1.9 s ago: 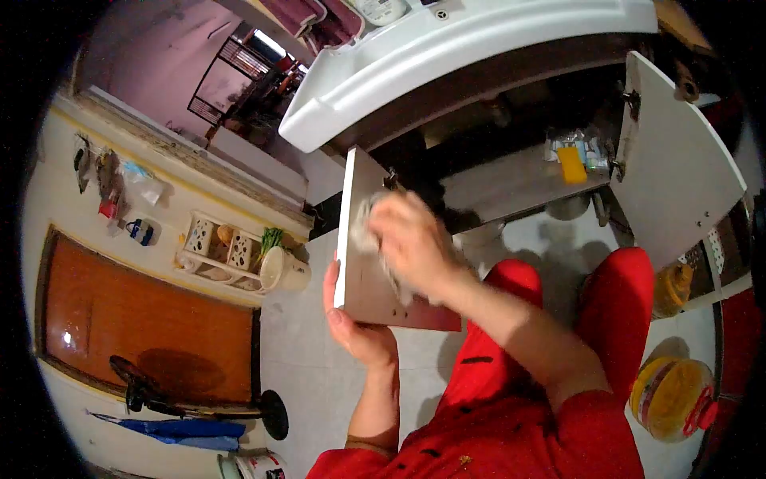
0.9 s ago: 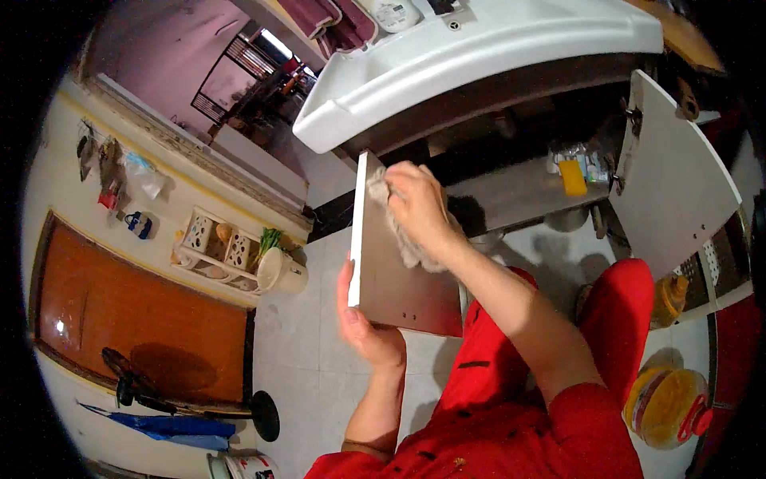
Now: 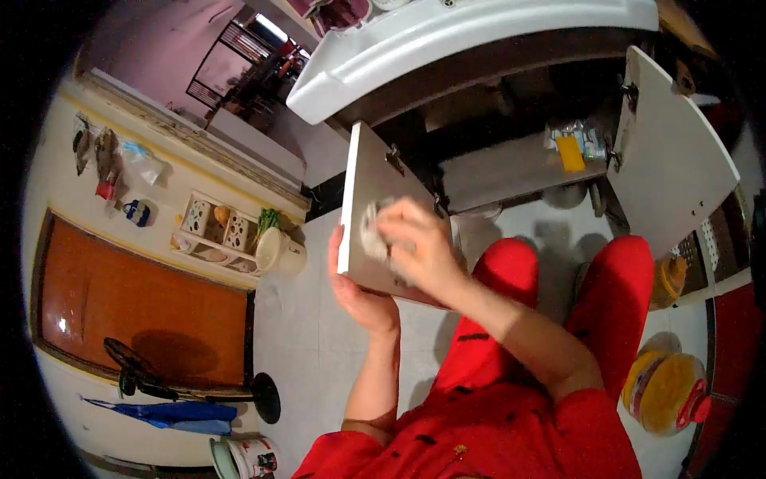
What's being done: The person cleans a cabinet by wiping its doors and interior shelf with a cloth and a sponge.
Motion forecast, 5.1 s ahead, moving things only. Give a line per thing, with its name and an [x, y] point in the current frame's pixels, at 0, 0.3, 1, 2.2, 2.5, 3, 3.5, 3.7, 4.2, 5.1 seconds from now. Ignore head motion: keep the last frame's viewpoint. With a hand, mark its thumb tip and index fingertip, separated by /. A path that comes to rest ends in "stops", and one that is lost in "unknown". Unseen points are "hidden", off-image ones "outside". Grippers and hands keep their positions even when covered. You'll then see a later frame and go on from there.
off-white cleaning cloth: [381, 234] [386, 252] [368, 243] [449, 188] [432, 213] [433, 233] [424, 248] [363, 225] [441, 302] [428, 226]
left hand: [331, 275]/[334, 229] [321, 282]/[336, 228] [323, 276]/[336, 228] [330, 274]/[338, 227] [330, 273]/[338, 228] [326, 273]/[334, 227] [327, 269]/[339, 226] [327, 267]/[338, 220] [332, 267]/[340, 212] [332, 267]/[336, 220]
right hand: [393, 245]/[377, 228] [389, 230]/[381, 219] [375, 246]/[375, 230] [458, 164]/[457, 162] [429, 191]/[438, 188] [430, 205]/[440, 208] [415, 231]/[420, 221] [372, 247]/[379, 220] [438, 280]/[448, 282] [428, 219]/[435, 210]

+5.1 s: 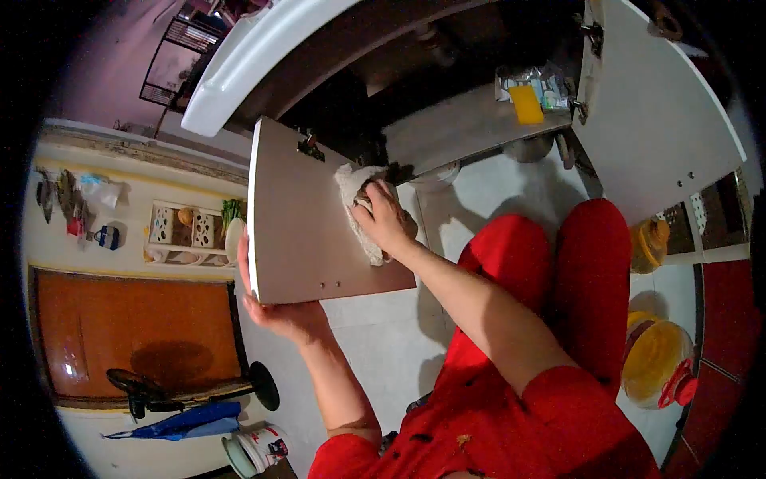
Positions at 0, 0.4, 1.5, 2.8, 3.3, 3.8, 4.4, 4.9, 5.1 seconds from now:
off-white cleaning cloth: [361, 208] [401, 222] [350, 182] [287, 276] [408, 284] [460, 197] [551, 210] [561, 205] [560, 196]
left hand: [238, 294]/[244, 236] [237, 296]/[243, 238] [240, 299]/[240, 246] [239, 286]/[244, 229] [245, 296]/[242, 232] [422, 283]/[413, 259] [526, 99]/[517, 84] [532, 107]/[517, 84] [525, 95]/[506, 83]
right hand: [358, 202]/[368, 189] [385, 196]/[398, 195] [343, 180]/[347, 173] [309, 309]/[299, 272] [411, 286]/[414, 274] [452, 168]/[451, 135] [568, 218]/[570, 205] [571, 215]/[572, 202] [575, 216]/[572, 206]

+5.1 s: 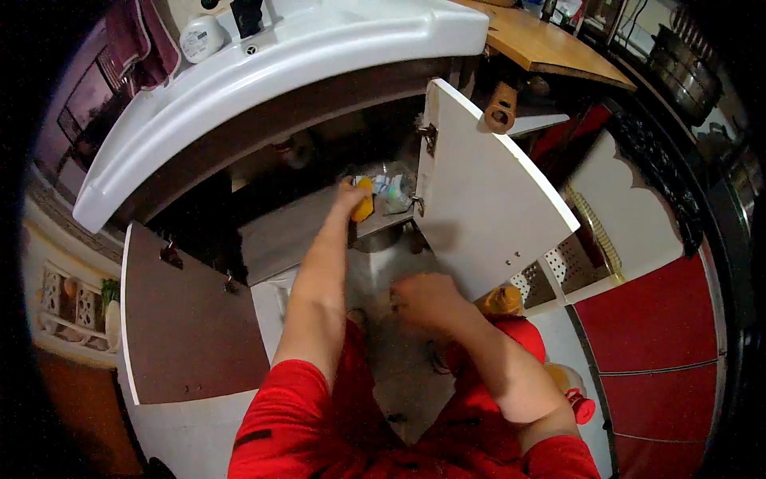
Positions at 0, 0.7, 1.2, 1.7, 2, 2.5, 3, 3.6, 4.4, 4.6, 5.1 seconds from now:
off-white cleaning cloth: [391, 293] [378, 265] [378, 283] [381, 287] [345, 297] [294, 280] [337, 269] [396, 265] [336, 185] [353, 197] [390, 179]
yellow rectangular sponge: [361, 200] [356, 208] [325, 213] [294, 192] [285, 205] [265, 200] [291, 212] [409, 208] [431, 252] [430, 256] [431, 263]
clear plastic bag with blue print: [385, 189] [361, 220] [363, 225] [387, 244] [342, 237] [302, 209] [289, 215] [276, 220] stops
left hand: [370, 192]/[356, 181] [349, 220]/[366, 178] [325, 216]/[341, 181] [279, 185]/[297, 171] [272, 189]/[289, 184] [253, 178]/[273, 171] [295, 194]/[296, 186] [349, 171]/[355, 161] [342, 187]/[325, 173] [358, 191]/[331, 176] [397, 178]/[388, 165]
right hand: [406, 309]/[405, 299] [402, 263]/[387, 248] [402, 277]/[399, 261] [407, 289]/[405, 276] [366, 298]/[358, 279] [305, 272]/[293, 261] [334, 251]/[334, 230] [413, 207]/[407, 203] [429, 253]/[426, 249] [431, 262]/[424, 261] [430, 269]/[421, 265]

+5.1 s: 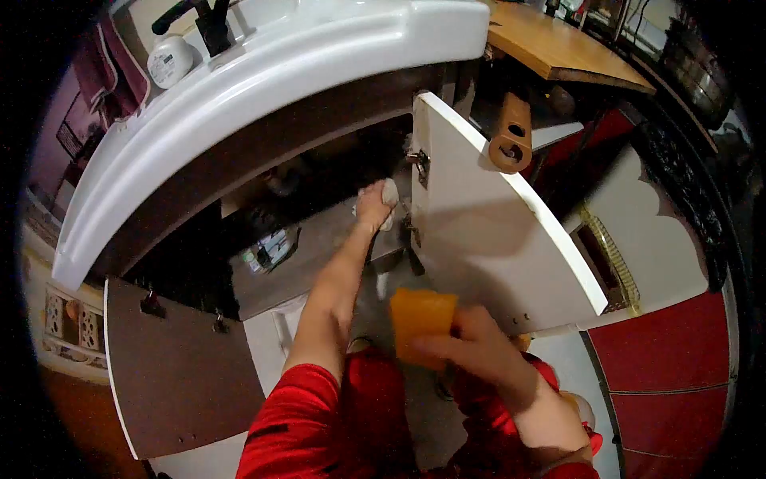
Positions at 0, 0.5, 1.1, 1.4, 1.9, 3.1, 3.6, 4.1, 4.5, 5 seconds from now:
off-white cleaning cloth: [385, 201] [351, 208] [321, 221] [378, 232] [322, 253] [329, 253] [340, 240] [334, 231] [337, 234] [339, 239]
yellow rectangular sponge: [423, 326] [430, 333] [449, 333] [426, 338] [443, 340] [454, 317] [449, 311] stops
left hand: [393, 200]/[383, 186] [352, 208]/[349, 200] [324, 223]/[314, 220] [374, 248]/[382, 230] [325, 271]/[327, 248] [333, 274]/[345, 260] [339, 257]/[351, 246] [340, 246]/[346, 236] [345, 253]/[348, 242] [337, 259]/[353, 247]
right hand: [419, 343]/[412, 328] [427, 350]/[418, 337] [442, 347]/[435, 327] [425, 353]/[417, 329] [439, 354]/[428, 326] [451, 308]/[440, 289] [447, 305]/[436, 286] [452, 306]/[442, 285] [448, 306]/[439, 283] [446, 306]/[437, 283]

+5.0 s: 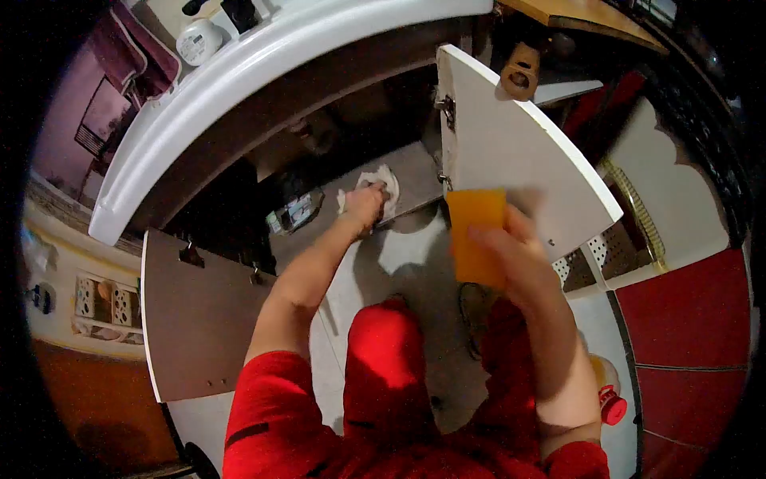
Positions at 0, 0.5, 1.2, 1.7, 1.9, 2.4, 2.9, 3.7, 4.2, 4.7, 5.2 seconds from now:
off-white cleaning cloth: [373, 192] [369, 186] [413, 182] [343, 192] [384, 178] [355, 182] [350, 184] [345, 185] [327, 191] [327, 198] [408, 200]
yellow rectangular sponge: [479, 237] [477, 237] [474, 239] [492, 254] [478, 248] [492, 253] [482, 254] [470, 246] [503, 281] [506, 272] [483, 262]
left hand: [372, 210]/[387, 199] [369, 204]/[382, 189] [433, 200]/[435, 188] [348, 188]/[337, 184] [394, 184]/[388, 170] [366, 171]/[361, 172] [354, 167]/[347, 164] [346, 181]/[340, 174] [351, 183]/[347, 178] [333, 185]/[326, 186] [413, 204]/[422, 193]
right hand: [473, 229]/[466, 213] [477, 229]/[470, 209] [469, 233]/[462, 212] [492, 246]/[482, 228] [478, 240]/[466, 223] [494, 246]/[482, 224] [479, 254]/[467, 228] [467, 246]/[456, 225] [504, 285]/[486, 261] [506, 277]/[490, 247] [484, 263]/[473, 234]

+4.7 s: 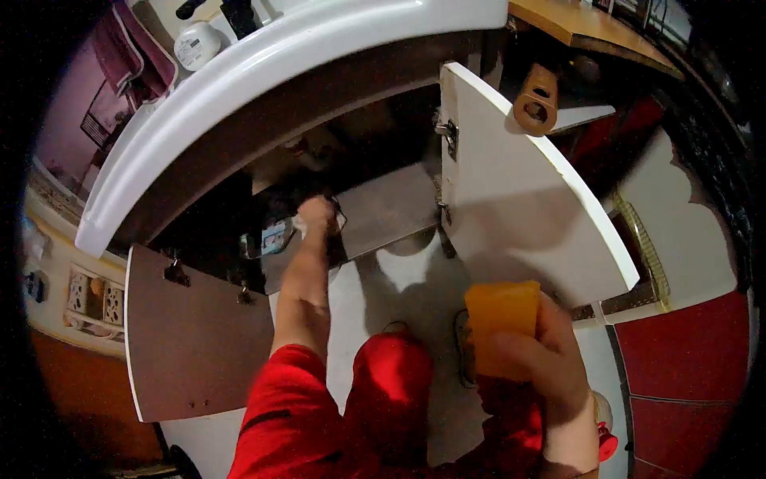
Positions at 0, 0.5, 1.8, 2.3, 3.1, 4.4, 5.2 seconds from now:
off-white cleaning cloth: [321, 218] [404, 227] [347, 216] [391, 207] [329, 238] [283, 246] [316, 218]
yellow rectangular sponge: [503, 329] [479, 315] [464, 316] [451, 303] [443, 297] [400, 308] [398, 309]
left hand: [328, 205]/[322, 204] [410, 231]/[420, 220] [352, 221]/[342, 201] [379, 222]/[379, 207] [296, 218]/[299, 205] [285, 266]/[280, 252] [345, 200]/[342, 196]
right hand: [502, 337]/[488, 298] [480, 317]/[470, 282] [461, 314]/[457, 280] [451, 298]/[444, 271] [431, 288]/[432, 264] [392, 305]/[395, 273] [395, 323]/[393, 288]

